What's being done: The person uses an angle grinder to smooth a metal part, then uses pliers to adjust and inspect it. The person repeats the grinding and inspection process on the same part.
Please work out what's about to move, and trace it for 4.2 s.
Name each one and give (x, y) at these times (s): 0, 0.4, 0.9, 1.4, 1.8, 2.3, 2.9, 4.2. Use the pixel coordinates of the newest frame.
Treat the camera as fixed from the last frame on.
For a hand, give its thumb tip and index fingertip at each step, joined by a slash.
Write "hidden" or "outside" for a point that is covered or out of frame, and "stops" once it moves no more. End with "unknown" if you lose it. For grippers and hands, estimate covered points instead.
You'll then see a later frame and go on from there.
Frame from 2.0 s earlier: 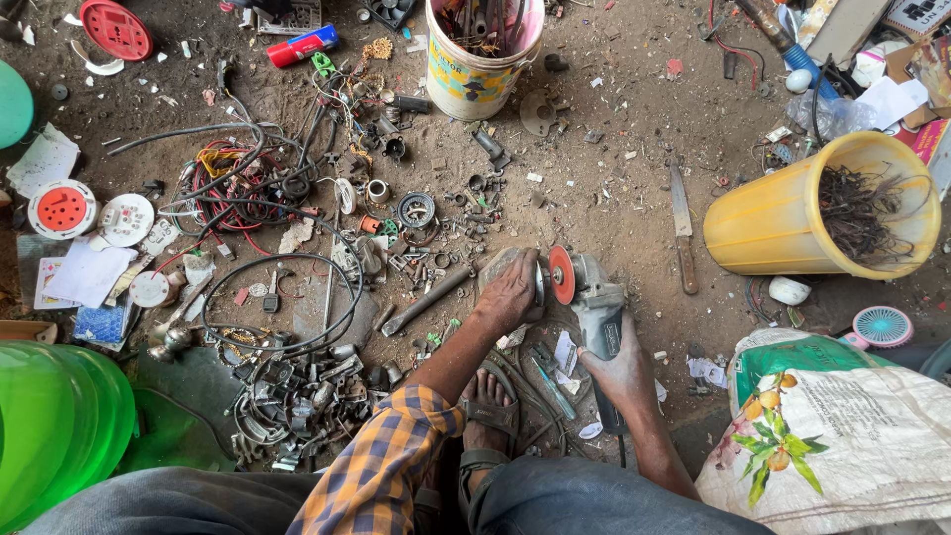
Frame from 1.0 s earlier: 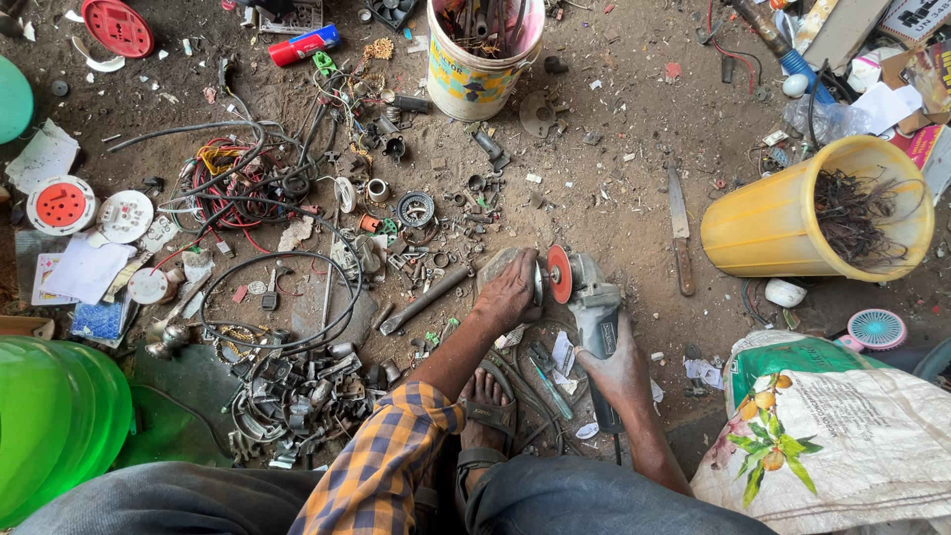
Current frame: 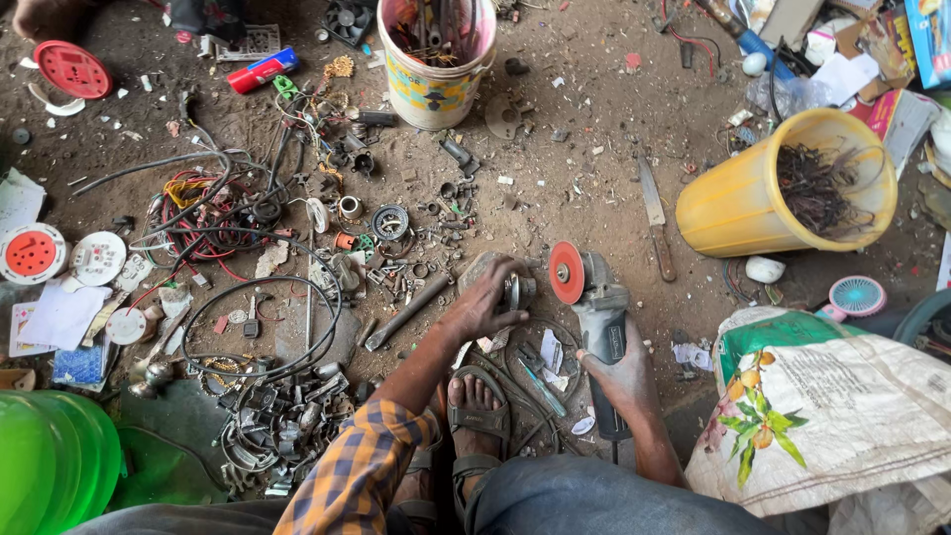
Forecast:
angle grinder with red disc: (600, 320) (590, 322) (579, 326) (577, 322) (577, 319) (575, 319) (574, 318) (585, 319)
left hand: (527, 325)/(521, 266) (515, 318)/(508, 249) (513, 317)/(510, 252) (512, 316)/(510, 253) (512, 314)/(510, 253) (510, 316)/(508, 253) (509, 316)/(511, 254) (514, 306)/(511, 251)
right hand: (580, 354)/(609, 314) (574, 362)/(614, 309) (566, 363)/(606, 312) (562, 360)/(600, 309) (559, 355)/(594, 308) (557, 356)/(598, 305) (556, 354)/(593, 304) (565, 354)/(593, 319)

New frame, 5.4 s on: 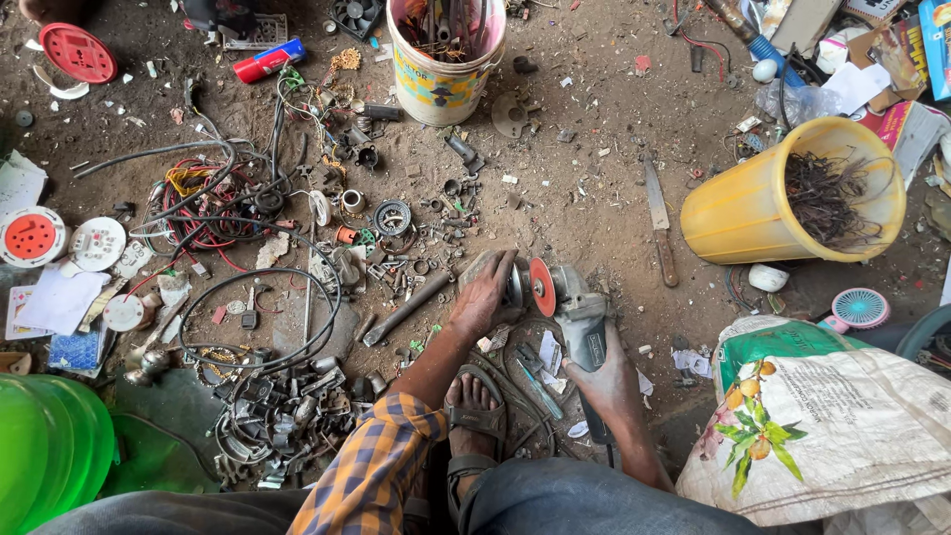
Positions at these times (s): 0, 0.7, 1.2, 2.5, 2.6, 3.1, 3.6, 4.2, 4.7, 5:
angle grinder with red disc: (581, 325) (579, 322) (578, 318) (575, 315) (580, 312) (608, 324) (596, 321) (585, 323) stops
left hand: (517, 316)/(512, 249) (514, 317)/(511, 253) (515, 316)/(512, 253) (515, 313)/(514, 257) (514, 318)/(509, 257) (536, 308)/(520, 249) (529, 315)/(519, 245) stops
right hand: (564, 363)/(605, 313) (563, 360)/(596, 310) (562, 355)/(598, 307) (557, 350)/(595, 302) (564, 352)/(596, 308) (585, 360)/(614, 327) (577, 358)/(611, 315) (571, 361)/(609, 312) (567, 355)/(601, 306) (565, 353)/(600, 304)

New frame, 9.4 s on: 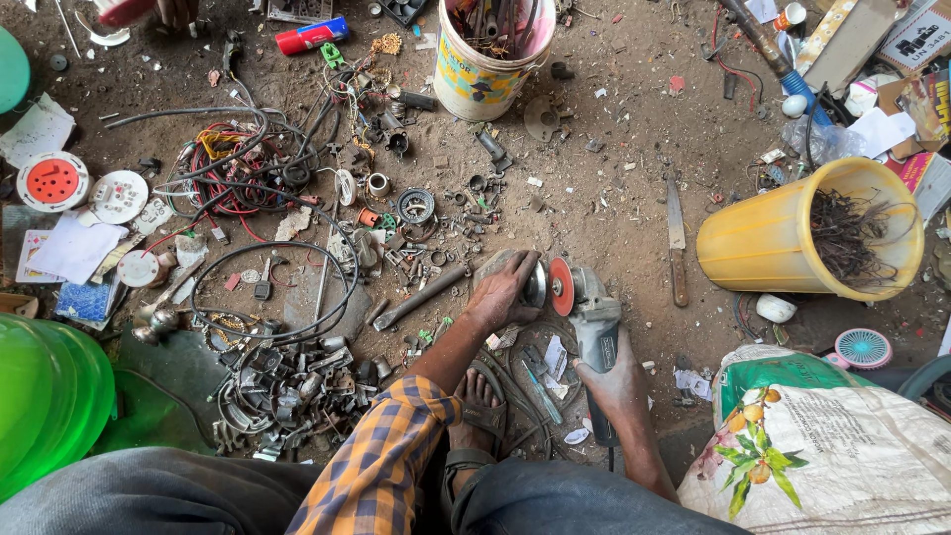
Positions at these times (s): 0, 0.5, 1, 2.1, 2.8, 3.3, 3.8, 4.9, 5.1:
angle grinder with red disc: (596, 328) (594, 328) (594, 326) (594, 323) (594, 322) (592, 319) (592, 320) (632, 361) (630, 361)
right hand: (575, 364)/(613, 322) (572, 364)/(614, 319) (573, 360)/(609, 321) (574, 359)/(610, 320) (575, 359)/(610, 319) (575, 357)/(609, 314) (574, 355)/(607, 314) (614, 383)/(637, 357) (612, 382)/(634, 355)

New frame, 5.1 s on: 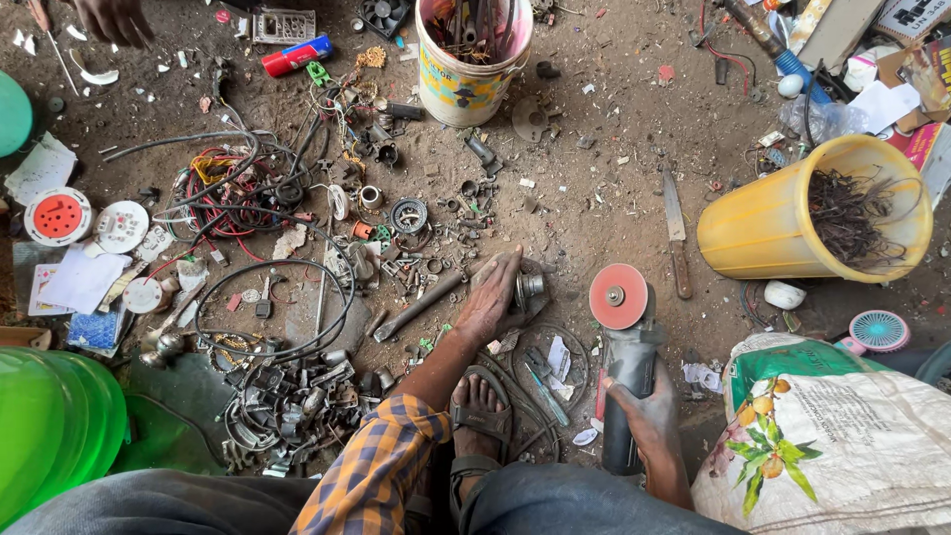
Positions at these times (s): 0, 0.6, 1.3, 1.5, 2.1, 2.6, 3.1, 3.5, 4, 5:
angle grinder with red disc: (626, 360) (602, 330) (588, 322) (587, 320) (585, 320) (587, 318) (586, 318) (586, 318) (585, 319) (661, 363)
round metal part: (528, 287) (527, 288) (526, 289) (525, 287) (524, 288) (525, 286) (527, 286) (526, 286) (526, 287) (509, 281)
left hand: (528, 320)/(515, 249) (534, 324)/(522, 251) (525, 317)/(522, 251) (527, 319)/(519, 252) (523, 314)/(518, 254) (522, 312)/(519, 254) (522, 312)/(520, 255) (522, 313)/(519, 255) (523, 312)/(518, 256) (522, 330)/(487, 246)
right hand: (607, 382)/(629, 353) (582, 367)/(616, 322) (572, 361)/(604, 317) (571, 360)/(607, 314) (570, 360)/(602, 315) (572, 358)/(602, 313) (572, 357)/(601, 315) (571, 356)/(599, 315) (571, 357)/(601, 316) (640, 384)/(658, 361)

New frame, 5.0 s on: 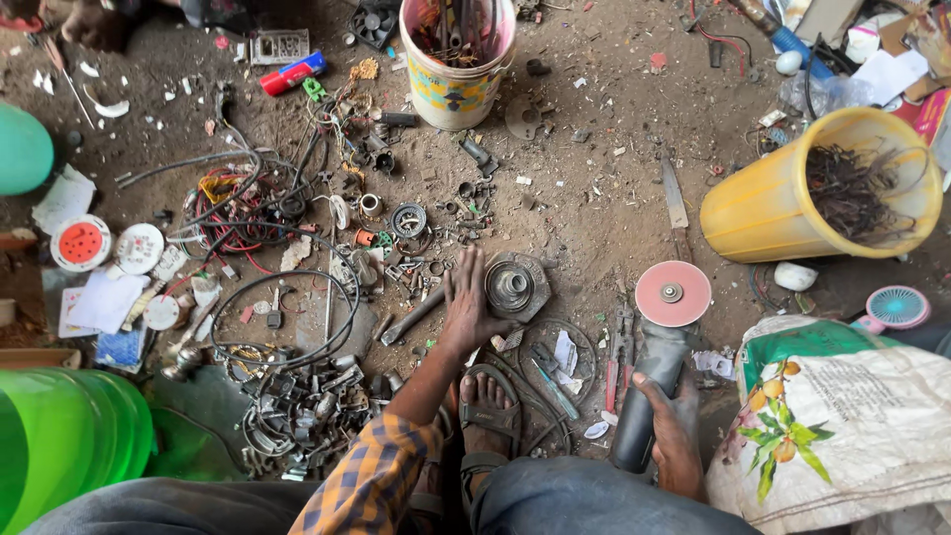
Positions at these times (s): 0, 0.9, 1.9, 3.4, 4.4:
angle grinder with red disc: (658, 357) (682, 367) (677, 373) (635, 367) (635, 367)
orange-handled hand tool: hidden (448, 369) (448, 369) (416, 329) (448, 311)
left hand: (518, 330)/(479, 249) (618, 461)/(654, 452) (538, 404)/(540, 389) (401, 341)/(403, 336) (437, 326)/(425, 324)
right hand: (639, 379)/(657, 356) (670, 379)/(656, 371) (657, 360)/(672, 355) (484, 374)/(482, 354) (448, 368)/(463, 336)

